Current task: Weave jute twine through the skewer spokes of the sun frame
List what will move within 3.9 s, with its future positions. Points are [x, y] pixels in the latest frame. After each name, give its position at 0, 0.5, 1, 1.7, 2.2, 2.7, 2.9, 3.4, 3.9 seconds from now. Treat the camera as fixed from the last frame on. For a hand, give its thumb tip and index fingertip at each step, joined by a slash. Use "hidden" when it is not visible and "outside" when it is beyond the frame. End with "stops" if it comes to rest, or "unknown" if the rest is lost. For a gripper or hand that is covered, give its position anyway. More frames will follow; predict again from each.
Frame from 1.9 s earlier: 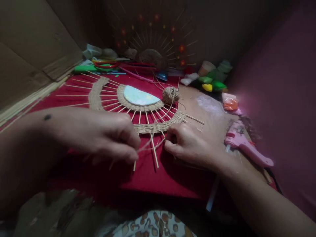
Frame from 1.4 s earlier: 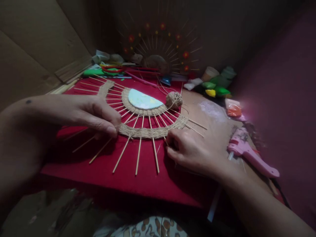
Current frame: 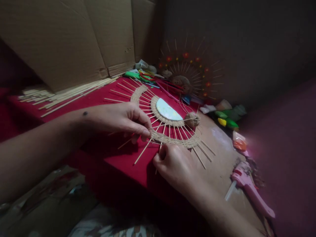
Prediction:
ball of jute twine: [192, 120] [191, 122] [192, 119] [187, 110] [186, 110] [184, 109] [183, 109] [186, 113] [187, 114]
left hand: [151, 137]/[151, 141] [142, 164]/[143, 166] [138, 138]/[138, 141] [136, 118]/[136, 121] [132, 119]/[133, 120] [121, 121]/[120, 123] [115, 120]/[115, 121] [103, 133]/[103, 137] [115, 119]/[116, 123]
right hand: [161, 155]/[162, 162] [162, 154]/[164, 162] [163, 154]/[162, 162] [164, 152]/[169, 160] [151, 132]/[143, 131] [136, 125]/[133, 126] [136, 125]/[134, 126] [136, 126]/[134, 127] [138, 123]/[135, 122]

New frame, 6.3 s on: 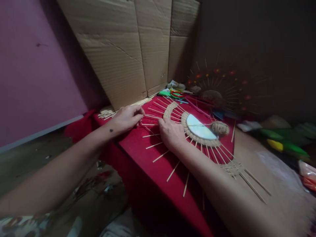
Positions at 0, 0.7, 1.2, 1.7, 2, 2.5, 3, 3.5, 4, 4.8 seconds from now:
woven skewer sun frame: [193, 137] [193, 137] [198, 139] [202, 140] [203, 142] [213, 138] [211, 144] [210, 145] [211, 146] [213, 143]
ball of jute twine: [220, 129] [223, 129] [223, 129] [226, 127] [227, 125] [227, 125] [225, 125] [221, 123] stops
left hand: [143, 117]/[144, 118] [160, 116]/[158, 118] [157, 110]/[156, 111] [165, 125]/[162, 125] [171, 135]/[168, 136] [172, 127]/[165, 131] [164, 120]/[162, 121] [152, 129]/[149, 131] [147, 132]/[145, 135] [169, 123]/[168, 125]
right hand: [162, 125]/[159, 125] [165, 130]/[160, 130] [213, 152]/[213, 147] [229, 150]/[223, 142] [236, 151]/[228, 142] [194, 147]/[187, 151] [174, 134]/[169, 136] [173, 133]/[170, 135] [174, 133]/[172, 136] [180, 139]/[177, 141]

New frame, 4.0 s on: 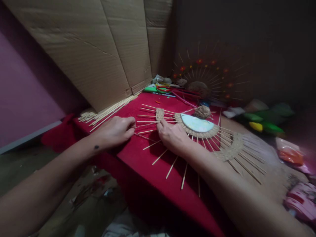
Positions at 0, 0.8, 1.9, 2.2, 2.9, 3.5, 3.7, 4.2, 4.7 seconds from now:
ball of jute twine: [203, 112] [205, 112] [204, 112] [200, 111] [196, 111] stops
left hand: [133, 130]/[131, 133] [156, 119]/[155, 121] [149, 115]/[150, 117] [140, 119]/[140, 121] [133, 123]/[132, 127] [152, 113]/[153, 115] [152, 111]/[152, 111] [143, 106]/[145, 107] [140, 107]/[143, 108]
right hand: [160, 128]/[159, 131] [167, 132]/[164, 135] [161, 124]/[155, 124] [154, 125]/[153, 126] [155, 124]/[152, 125] [158, 118]/[155, 120] [158, 118]/[154, 119] [156, 120]/[151, 120] [154, 111]/[152, 113]

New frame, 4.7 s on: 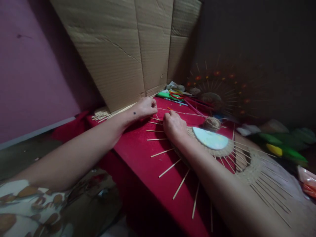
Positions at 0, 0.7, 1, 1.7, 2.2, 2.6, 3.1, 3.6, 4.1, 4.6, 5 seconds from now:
ball of jute twine: [212, 124] [208, 122] [205, 121] [206, 121] [205, 121] [205, 121] [205, 121] [207, 122] [205, 120] [201, 117] [201, 117]
left hand: [153, 112]/[155, 113] [148, 116]/[148, 117] [149, 114]/[150, 115] [168, 110]/[167, 109] [162, 119]/[164, 117] [164, 123]/[164, 124] [163, 122]/[163, 122] [155, 122]/[155, 121] [149, 119]/[149, 118] [148, 120]/[147, 120] [150, 123]/[149, 122]

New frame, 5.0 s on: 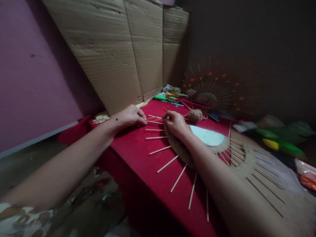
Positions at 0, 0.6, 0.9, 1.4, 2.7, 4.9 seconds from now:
ball of jute twine: [195, 116] [196, 116] [195, 116] [195, 115] [196, 115] [186, 101]
left hand: [147, 125]/[146, 124] [157, 126]/[155, 129] [167, 126]/[167, 128] [166, 117]/[166, 117] [164, 120]/[166, 121] [166, 132]/[162, 134]
right hand: [166, 120]/[162, 119] [167, 120]/[162, 119] [165, 123]/[162, 121] [164, 120]/[164, 123] [167, 114]/[170, 122] outside/[298, 72]

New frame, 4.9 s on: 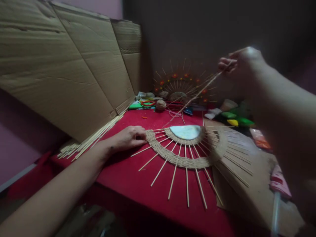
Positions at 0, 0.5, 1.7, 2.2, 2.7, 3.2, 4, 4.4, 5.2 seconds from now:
ball of jute twine: [160, 105] [157, 110] [150, 113] [151, 114] [155, 113] [157, 114] [155, 116] [154, 117] [158, 116]
left hand: [148, 142]/[145, 144] [147, 143]/[147, 144] [141, 143]/[148, 145] [143, 143]/[147, 146] [145, 143]/[149, 143] [156, 157]/[164, 159] [159, 163]/[160, 168] [158, 164]/[160, 168] [159, 151]/[166, 152]
right hand: [241, 49]/[230, 68] [156, 142]/[155, 141] [131, 165]/[133, 167] [164, 155]/[164, 158] [169, 164]/[168, 166] [170, 168]/[169, 171] [162, 200]/[160, 210] [171, 219]/[154, 198] [191, 175]/[196, 185]

